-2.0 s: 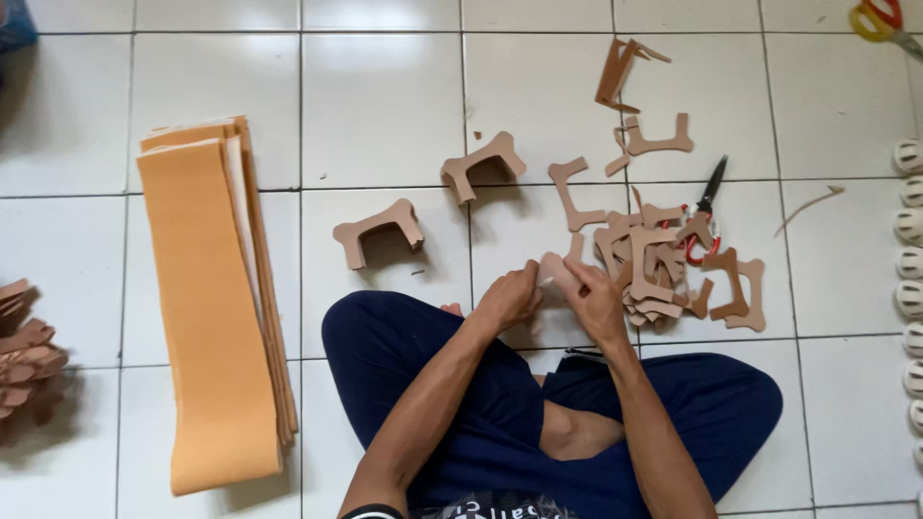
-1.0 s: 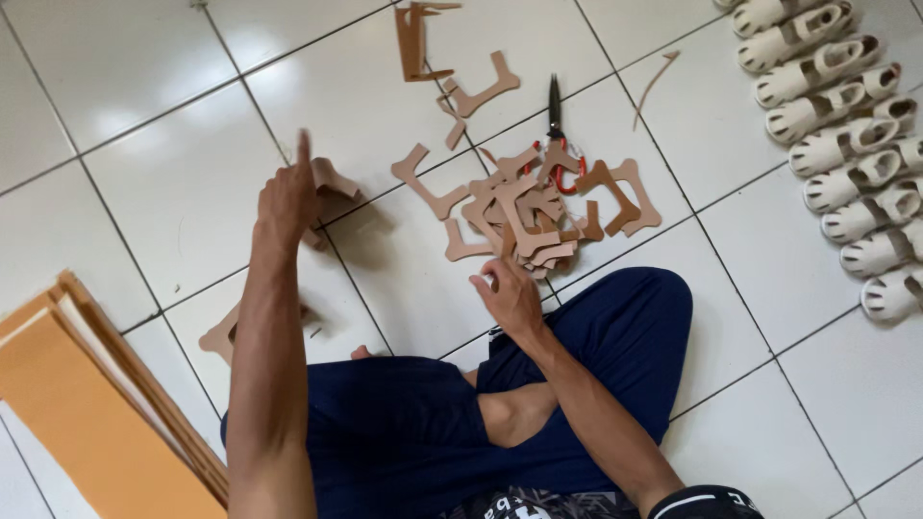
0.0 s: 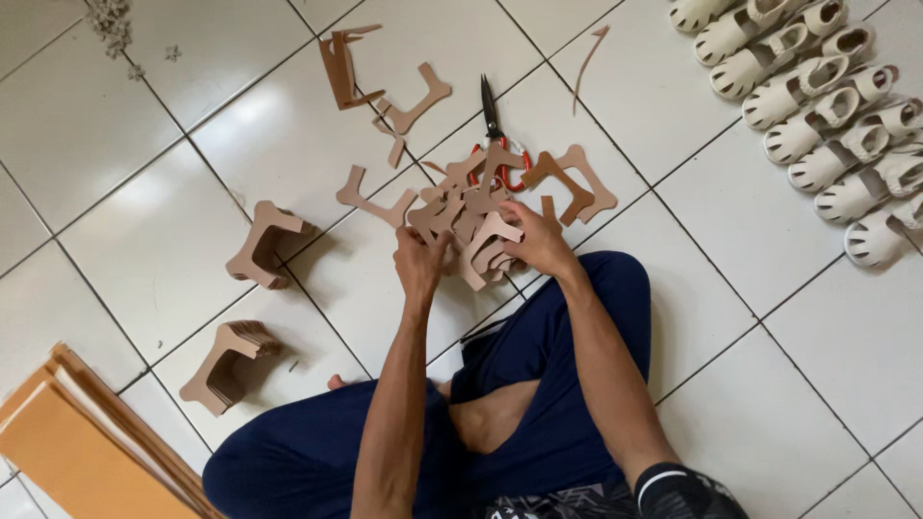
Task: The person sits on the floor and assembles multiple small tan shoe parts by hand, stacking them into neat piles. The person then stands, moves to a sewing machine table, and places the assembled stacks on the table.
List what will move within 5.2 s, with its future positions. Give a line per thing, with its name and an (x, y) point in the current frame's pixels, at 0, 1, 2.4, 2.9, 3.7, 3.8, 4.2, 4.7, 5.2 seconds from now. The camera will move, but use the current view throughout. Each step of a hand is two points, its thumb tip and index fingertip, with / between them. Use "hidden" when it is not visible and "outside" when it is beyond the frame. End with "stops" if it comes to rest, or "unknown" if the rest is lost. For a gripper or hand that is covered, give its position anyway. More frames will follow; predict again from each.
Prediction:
small bunch of tan shoe parts: (430, 228) (447, 289) (395, 249) (430, 281) (397, 334) (392, 330) (301, 320) (172, 356) hidden
left hand: (454, 227)/(419, 226) (441, 270)/(462, 284) (391, 238)/(387, 229) (377, 311)/(383, 298) (400, 332)/(417, 325) (404, 338)/(409, 323) (305, 339)/(295, 319) (196, 389)/(180, 351) (205, 370)/(190, 356)
right hand: (496, 244)/(495, 198) (453, 272)/(448, 241) (395, 295)/(408, 251) (405, 305)/(413, 290) (358, 326)/(370, 295) (357, 317)/(376, 304) (303, 325)/(292, 291) (155, 375)/(127, 348) (240, 369)/(239, 329)

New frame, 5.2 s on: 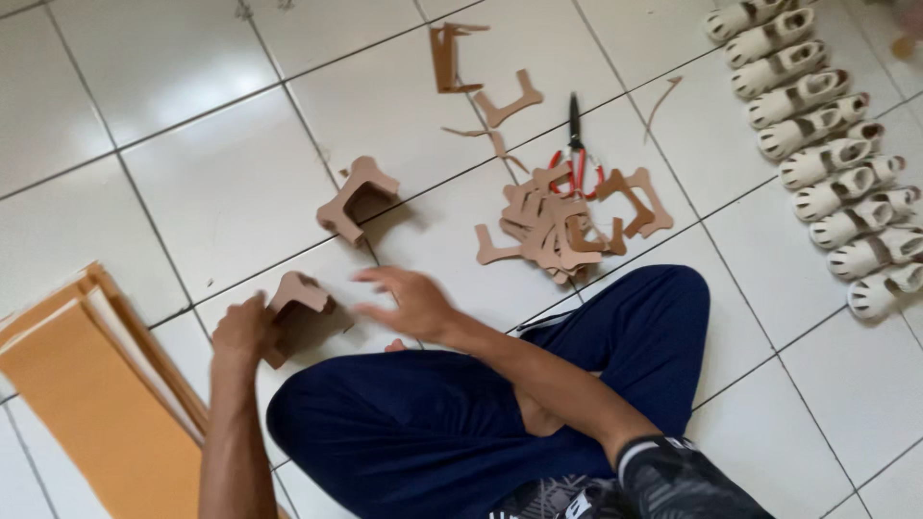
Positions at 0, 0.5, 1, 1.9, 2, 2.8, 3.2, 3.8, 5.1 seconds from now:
flat tan U-shaped shoe part: hidden hidden hidden hidden hidden (564, 283) (608, 228) (576, 196) (588, 241)
small bunch of tan shoe parts: hidden hidden (494, 265) (487, 271) (485, 268) (455, 269) (453, 291) (440, 273) (442, 274)
left hand: (283, 317)/(268, 300) (527, 261)/(486, 258) (510, 275)/(508, 273) (500, 275)/(508, 274) (486, 265)/(502, 273) (465, 273)/(466, 267) (466, 289)/(467, 302) (447, 266)/(457, 283) (451, 264)/(457, 268)
right hand: (353, 313)/(351, 275) (526, 253)/(549, 223) (608, 226)/(606, 221) (531, 274)/(527, 259) (536, 271)/(529, 259) (575, 261)/(563, 261) (609, 224)/(637, 225) (565, 223)/(573, 206) (447, 298)/(450, 258)

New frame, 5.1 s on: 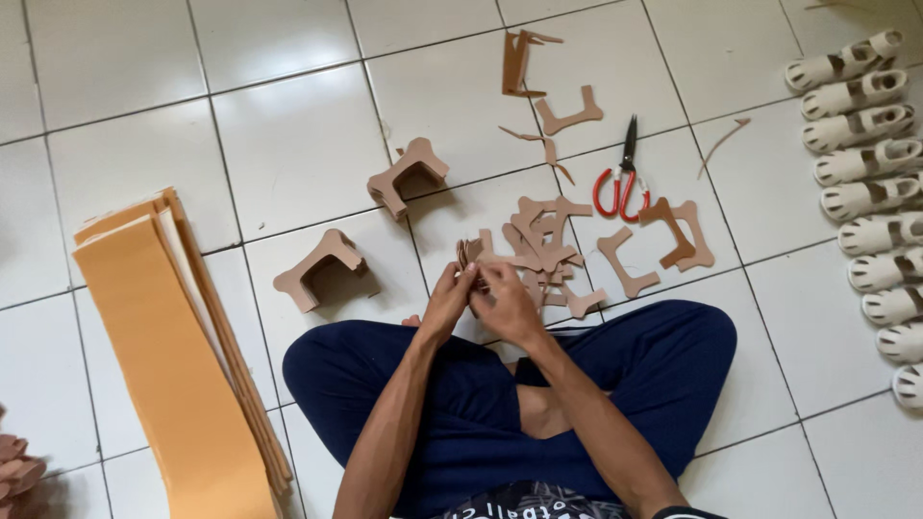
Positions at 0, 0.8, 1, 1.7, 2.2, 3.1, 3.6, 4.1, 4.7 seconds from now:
small bunch of tan shoe parts: (467, 262) (378, 245) (318, 237) hidden hidden hidden hidden hidden hidden
small bunch of tan shoe parts: hidden hidden hidden hidden (498, 256) (474, 267) (542, 244) (514, 247) (537, 247)
left hand: (477, 255)/(483, 261) (368, 257)/(357, 245) (314, 249)/(303, 245) (308, 272)/(298, 236) (517, 244)/(490, 267) (479, 263)/(461, 254) (561, 238)/(521, 236) (517, 244)/(502, 230) (536, 243)/(514, 229)
right hand: (467, 285)/(478, 249) (373, 249)/(378, 219) (299, 240)/(309, 223) (321, 262)/(336, 206) (539, 247)/(553, 241) (528, 304)/(553, 290) (641, 255)/(634, 253) (558, 312)/(575, 295) (582, 272)/(604, 272)

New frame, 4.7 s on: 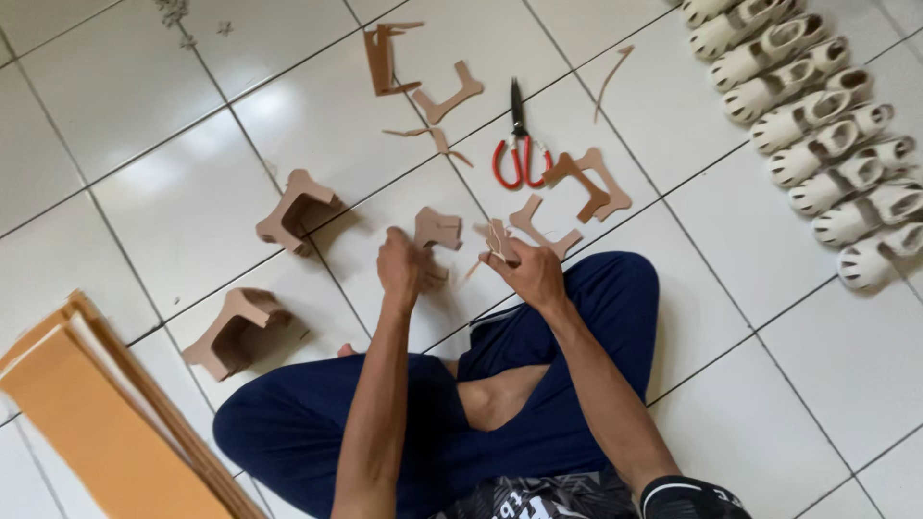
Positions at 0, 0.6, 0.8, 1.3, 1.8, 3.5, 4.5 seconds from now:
flat tan U-shaped shoe part: (609, 180) (609, 180) (609, 180) (609, 180) (609, 180) (609, 180) (528, 260)
flat tan U-shaped shoe part: (539, 231) (539, 231) (539, 231) (508, 225) hidden hidden hidden
small bunch of tan shoe parts: (434, 241) (414, 283) (428, 281) (387, 279) hidden (412, 286) (362, 285)
left hand: (432, 237)/(406, 230) (437, 286)/(433, 270) (449, 292)/(446, 286) (413, 279)/(418, 279) (486, 253)/(486, 250) (433, 285)/(434, 284) (367, 268)/(374, 275)
right hand: (480, 254)/(505, 247) (456, 275)/(465, 265) (469, 264)/(478, 252) (481, 233)/(488, 230) (419, 270)/(419, 247) (480, 242)/(495, 224) (508, 245)/(516, 248)

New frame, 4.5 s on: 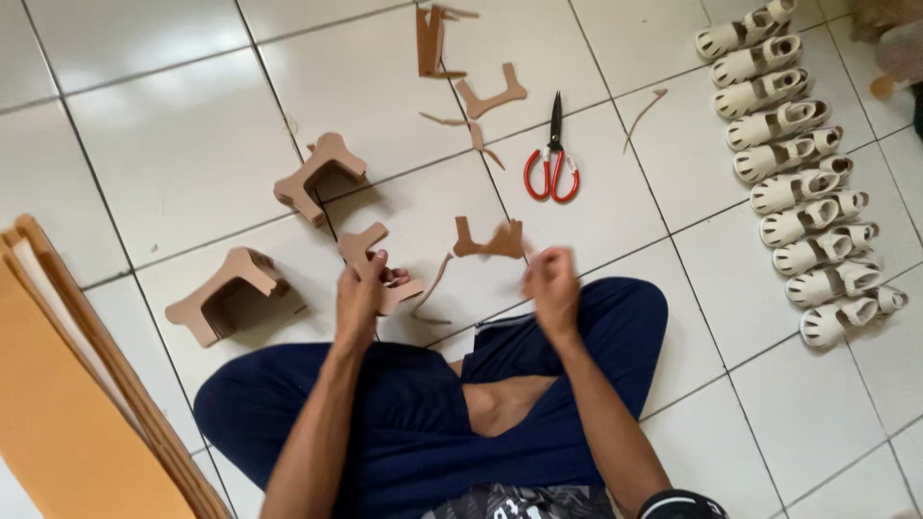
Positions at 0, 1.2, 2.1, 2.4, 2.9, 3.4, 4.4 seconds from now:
flat tan U-shaped shoe part: (493, 98) (493, 98) (493, 98) (493, 98) (493, 98) (493, 98) (525, 214)
brown-backed U-shaped shoe part: (490, 242) (490, 242) (490, 242) (490, 242) (490, 242) (490, 242) (456, 223)
flat tan U-shaped shoe part: (539, 271) (465, 248) (471, 197) (393, 271) hidden hidden hidden
small bunch of tan shoe parts: (374, 267) (360, 254) (363, 253) (381, 270) (408, 314) (318, 148) hidden
left hand: (383, 249)/(387, 258) (366, 237)/(374, 242) (373, 238)/(377, 233) (345, 224)/(413, 244) (431, 313)/(440, 298) (318, 187)/(312, 159) (444, 237)/(445, 218)
right hand: (532, 253)/(538, 257) (472, 223)/(480, 217) (482, 203)/(481, 185) (419, 247)/(398, 228) (434, 294)/(406, 272) (332, 164)/(314, 136) (514, 202)/(521, 201)

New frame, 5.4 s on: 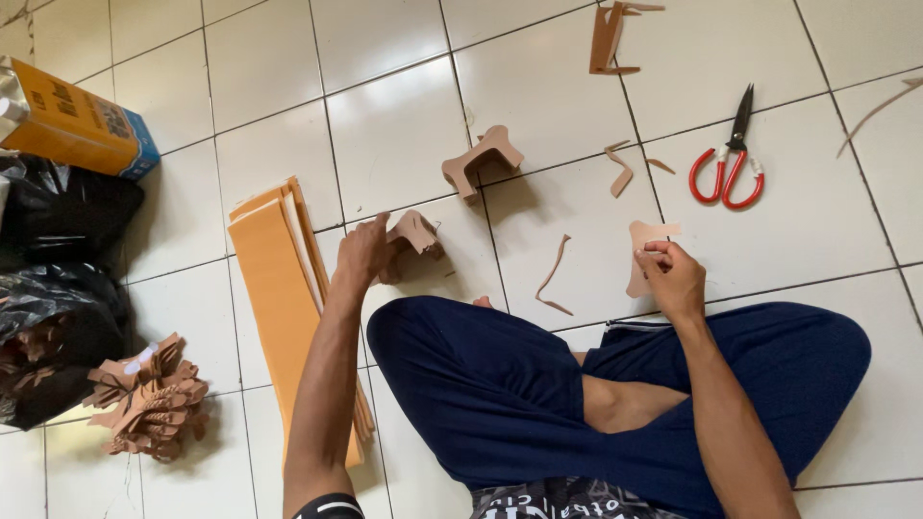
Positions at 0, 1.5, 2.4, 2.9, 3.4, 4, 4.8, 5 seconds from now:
stack of tan U-shaped shoe parts: (408, 239) (408, 239) (408, 239) (408, 239) (407, 231) (427, 268) (450, 267) (446, 279)
stack of tan U-shaped shoe parts: (480, 160) (480, 160) (480, 160) (480, 160) (480, 160) (486, 152) (516, 223) (509, 238)
flat tan U-shaped shoe part: (643, 254) (501, 138) hidden hidden hidden hidden hidden hidden
left hand: (404, 236)/(397, 202) (500, 152)/(493, 129) (375, 301)/(330, 275) (369, 224)/(344, 250) (390, 204)/(383, 234) (400, 254)/(388, 271) (412, 263)/(443, 258) (406, 277)/(438, 270)
right hand: (632, 242)/(639, 238) (567, 249)/(579, 234) (662, 336)/(669, 319) (553, 257)/(547, 238) (393, 190)/(410, 196) (494, 161)/(474, 134) (523, 224)/(521, 194) (510, 251)/(525, 213)

